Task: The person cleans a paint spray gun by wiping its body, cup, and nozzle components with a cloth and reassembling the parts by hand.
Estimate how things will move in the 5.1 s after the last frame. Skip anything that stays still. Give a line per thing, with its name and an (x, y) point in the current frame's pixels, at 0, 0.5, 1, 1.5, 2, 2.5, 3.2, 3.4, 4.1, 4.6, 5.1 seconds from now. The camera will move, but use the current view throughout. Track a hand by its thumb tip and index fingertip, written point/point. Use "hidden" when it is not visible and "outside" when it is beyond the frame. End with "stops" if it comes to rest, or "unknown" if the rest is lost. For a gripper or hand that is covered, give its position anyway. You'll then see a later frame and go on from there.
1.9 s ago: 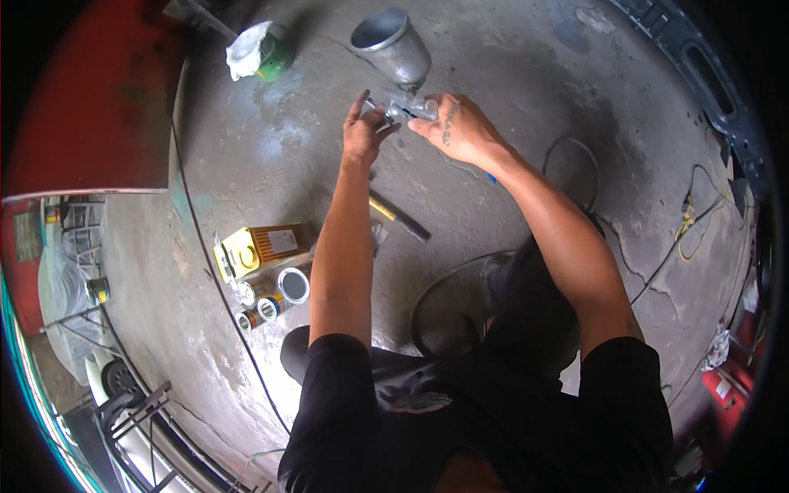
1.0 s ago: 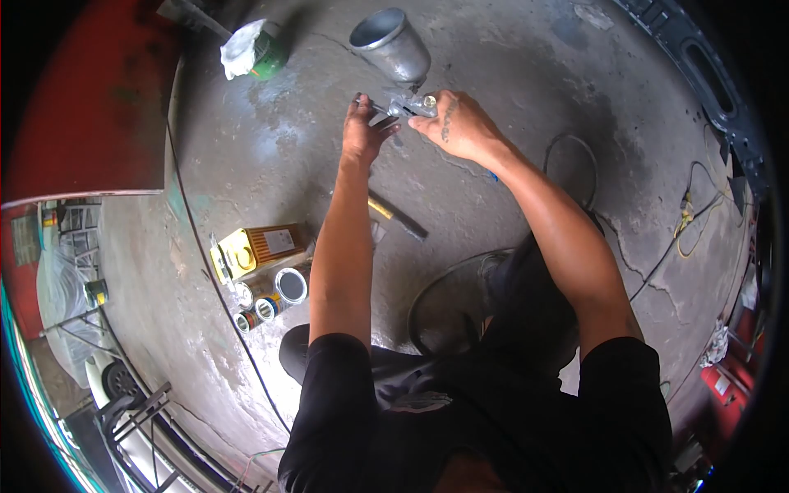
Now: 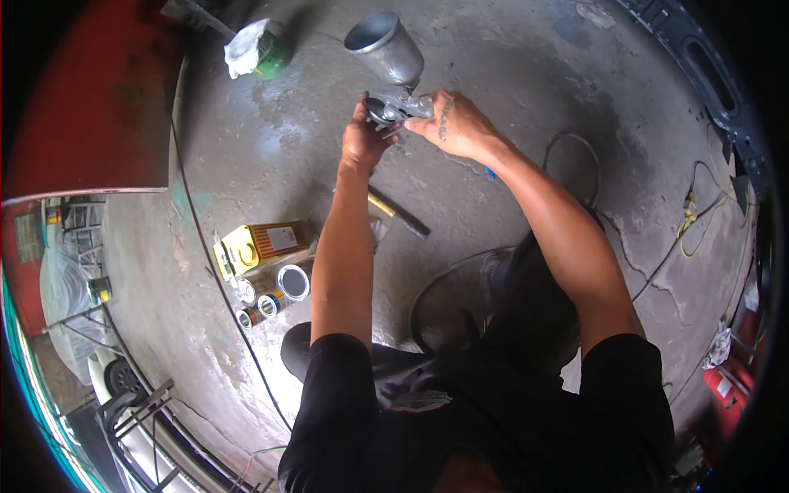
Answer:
silver paint spray gun with cup: (406, 95) (403, 100) (399, 92) (398, 89) (400, 94) (396, 94) (398, 99) (396, 100) (383, 113) (365, 128) (345, 135)
round metal lid: (376, 110) (369, 112) (376, 116) (369, 107) (370, 112) (368, 113) (367, 115) (367, 115) (355, 158) (318, 233) (246, 250)
dark air hose: (571, 133) (569, 134) (569, 133) (567, 132) (568, 133) (566, 132) (569, 133) (565, 128) (515, 144) (490, 154) (469, 155)
left hand: (359, 104)/(368, 94) (350, 106)/(351, 93) (363, 106)/(362, 98) (380, 115)/(361, 95) (357, 97)/(358, 97) (353, 101)/(363, 101) (349, 107)/(368, 103) (349, 107)/(362, 101) (340, 144)/(353, 145) (326, 232)/(313, 226) (260, 250)/(235, 238)
right hand: (409, 122)/(426, 121) (407, 127)/(424, 116) (400, 123)/(414, 119) (405, 116)/(417, 110) (408, 121)/(424, 115) (403, 123)/(411, 120) (407, 127)/(419, 119) (403, 129)/(411, 119) (386, 147)/(391, 128) (361, 162)/(377, 149) (343, 167)/(358, 158)

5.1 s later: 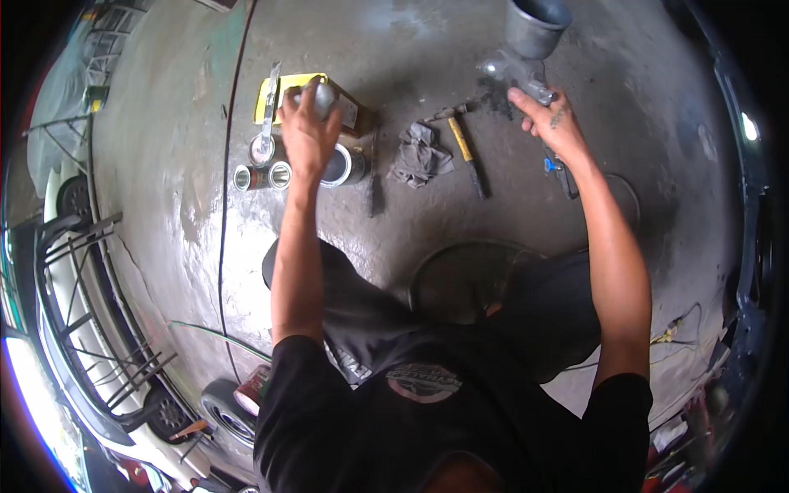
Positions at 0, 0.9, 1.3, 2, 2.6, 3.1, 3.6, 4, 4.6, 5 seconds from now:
silver paint spray gun with cup: (525, 68) (403, 103) (409, 93) (440, 99) (419, 96) (415, 86) (479, 74) (521, 59) (454, 95) (436, 122)
round metal lid: (322, 99) (299, 99) (309, 92) (365, 86) (337, 92) (302, 99) (292, 99) stops
yellow rectangular thinner can: (314, 106) (317, 104) (320, 100) (343, 91) (325, 96) (317, 104) stops
grey cloth rag: (420, 154) (420, 154) (420, 154) (420, 154) (420, 154) (420, 154) (420, 154) (431, 145) (434, 126) (431, 149)
flat metal mixing stick: (270, 101) (273, 74) (283, 66) (340, 41) (311, 50) (279, 109) stops
dark air hose: (619, 176) (596, 139) (602, 139) (617, 153) (604, 145) (586, 139) (596, 165) (567, 176) (600, 158) (596, 150)
left hand: (337, 108)/(315, 79) (301, 129)/(315, 71) (307, 120)/(326, 64) (345, 104)/(387, 62) (321, 109)/(357, 65) (300, 126)/(316, 71) (421, 157)/(417, 129) (424, 145)/(427, 134) (410, 99)/(423, 93) (410, 124)/(422, 121)
right hand: (508, 92)/(513, 94) (418, 126)/(416, 107) (420, 116)/(420, 103) (454, 124)/(452, 108) (430, 120)/(429, 105) (423, 112)/(428, 95) (465, 106)/(480, 107) (498, 74)/(498, 76) (460, 135)/(459, 122) (452, 154)/(447, 130)

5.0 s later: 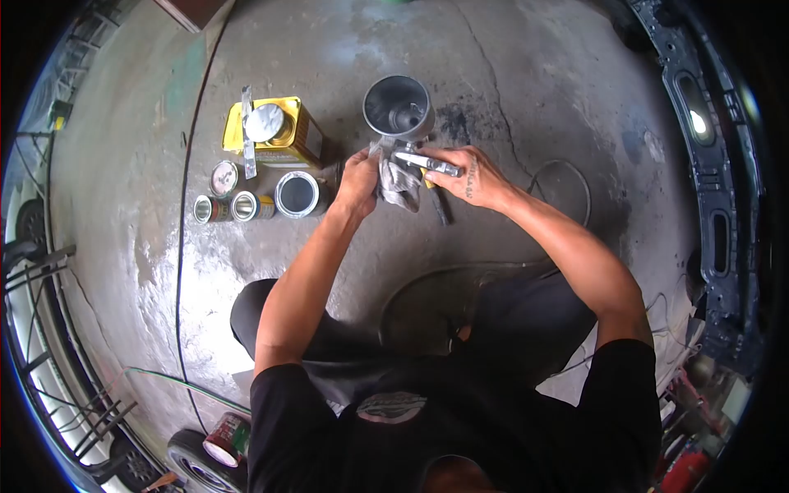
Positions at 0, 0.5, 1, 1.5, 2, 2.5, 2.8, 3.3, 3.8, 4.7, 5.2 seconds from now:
silver paint spray gun with cup: (412, 145) (429, 135) (432, 135) (429, 133) (432, 133) (438, 99) (469, 72) (470, 68) (464, 74) (458, 77) (458, 79)
grey cloth rag: (397, 177) (368, 159) (375, 172) (376, 172) (379, 172) (390, 160) (452, 197) (472, 176) (471, 190) (458, 193) (454, 190)
dark air hose: (563, 161) (580, 177) (579, 173) (579, 172) (584, 172) (572, 170) (533, 194) (520, 184) (510, 181) stops
left hand: (383, 149)/(395, 146) (354, 136)/(363, 128) (366, 138)/(376, 136) (359, 134)/(370, 133) (358, 135)/(371, 132) (366, 129)/(384, 126) (439, 167)/(453, 162) (462, 155)/(461, 141) (462, 145)/(467, 143) (458, 156)/(467, 148) (449, 154)/(455, 146)
right hand: (428, 175)/(421, 153) (463, 164)/(449, 139) (462, 153)/(451, 140) (457, 149)/(448, 134) (464, 153)/(451, 127) (448, 133)/(450, 110) (451, 89)/(459, 93) (459, 73)/(451, 70) (450, 75)/(443, 81) (445, 84)/(439, 89) (444, 86)/(439, 92)

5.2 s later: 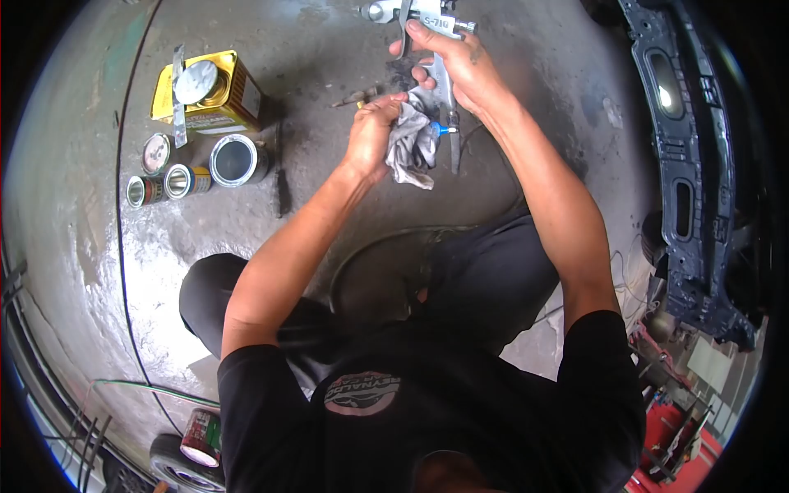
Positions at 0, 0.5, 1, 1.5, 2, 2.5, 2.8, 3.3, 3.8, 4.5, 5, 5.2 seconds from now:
grey cloth rag: (413, 142) (419, 152) (416, 154) (414, 156) (412, 146) (417, 151) (405, 146) (423, 150) (427, 145) (422, 161) (433, 153) (440, 156)
dark air hose: (481, 128) (483, 128) (478, 132) (477, 133) (478, 133) (471, 133) (476, 130) (476, 134) (478, 134) (487, 130) (506, 158) (504, 142)
left hand: (407, 103)/(413, 94) (427, 112)/(431, 106) (430, 110)/(432, 113) (431, 112)/(435, 114) (417, 105)/(425, 104) (427, 114)/(432, 116) (408, 102)/(419, 103) (426, 110)/(430, 112) (434, 113)/(435, 116) (428, 108)/(438, 110) (443, 110)/(452, 106) (455, 108)/(465, 108)
right hand: (409, 25)/(400, 33) (412, 27)/(403, 33) (407, 33)/(400, 39) (407, 31)/(398, 37) (406, 32)/(396, 36) (400, 41)/(391, 45) (405, 33)/(393, 36) (403, 37)/(392, 43) (408, 34)/(395, 37) (421, 26)/(403, 32) (437, 26)/(406, 36) (457, 44)/(418, 42)

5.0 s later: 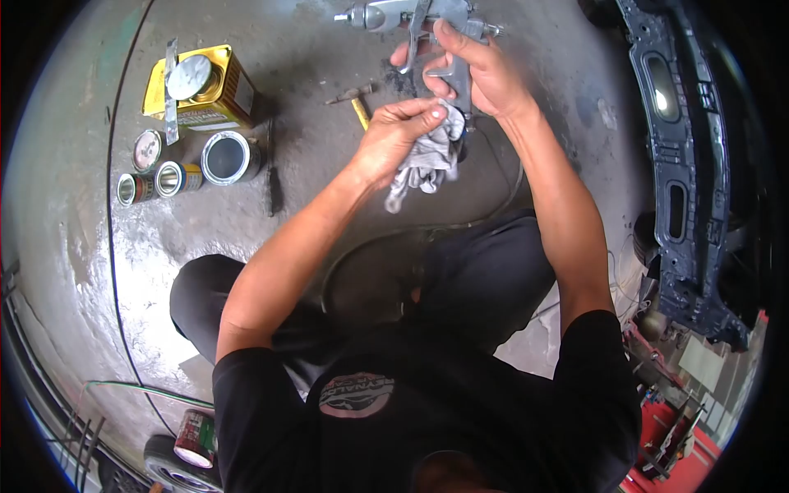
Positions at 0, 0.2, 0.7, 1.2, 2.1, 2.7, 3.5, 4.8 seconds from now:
silver paint spray gun with cup: (432, 18) (434, 21) (682, 99) (690, 139) (678, 52) outside (388, 19) (373, 90)
grey cloth rag: (430, 153) (437, 156) (468, 153) (521, 181) (522, 122) (479, 120) (350, 27) (316, 88)
dark air hose: (505, 160) (505, 144) (501, 129) (364, 101) (353, 95) (362, 67) (489, 124) (555, 140)
left hand: (441, 110)/(450, 105) (453, 108)/(463, 107) (483, 93)/(495, 103) (529, 130)/(532, 135) (516, 135)/(511, 118) (481, 93)/(475, 87) (309, 0)/outside (312, 40)/(329, 37)
right hand: (440, 24)/(407, 33) (461, 43)/(420, 40) (675, 189)/(641, 132) (666, 192)/(621, 169) (686, 205)/(622, 60) (630, 65)/outside (376, 75)/(384, 88) (405, 132)/(377, 98)

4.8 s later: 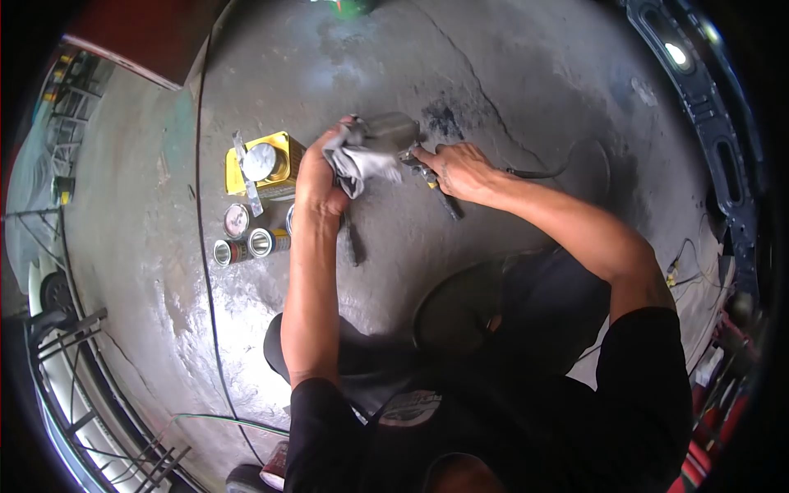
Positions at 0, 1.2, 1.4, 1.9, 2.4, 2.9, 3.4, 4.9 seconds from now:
silver paint spray gun with cup: (412, 145) (422, 150) (416, 153) (407, 154) (425, 141) (414, 125) (413, 144) (422, 93)
grey cloth rag: (359, 160) (346, 148) (363, 114) (364, 161) (384, 149) (400, 165) (406, 180) (464, 200)
dark air hose: (579, 143) (580, 135) (574, 132) (560, 123) (535, 126) (546, 130) (559, 143) (552, 144)
left hand: (342, 125)/(356, 117) (316, 120)/(342, 112) (368, 140)/(387, 118) (362, 139)/(352, 123) (367, 117)/(374, 105) (384, 132)/(387, 136) (386, 152)/(385, 158) (467, 170)/(468, 166)
right hand: (448, 176)/(418, 152) (458, 169)/(427, 157) (450, 172)/(420, 158) (448, 171)/(419, 150) (437, 165)/(419, 143) (425, 159)/(415, 143) (422, 171)/(428, 178) (412, 115)/(419, 134)

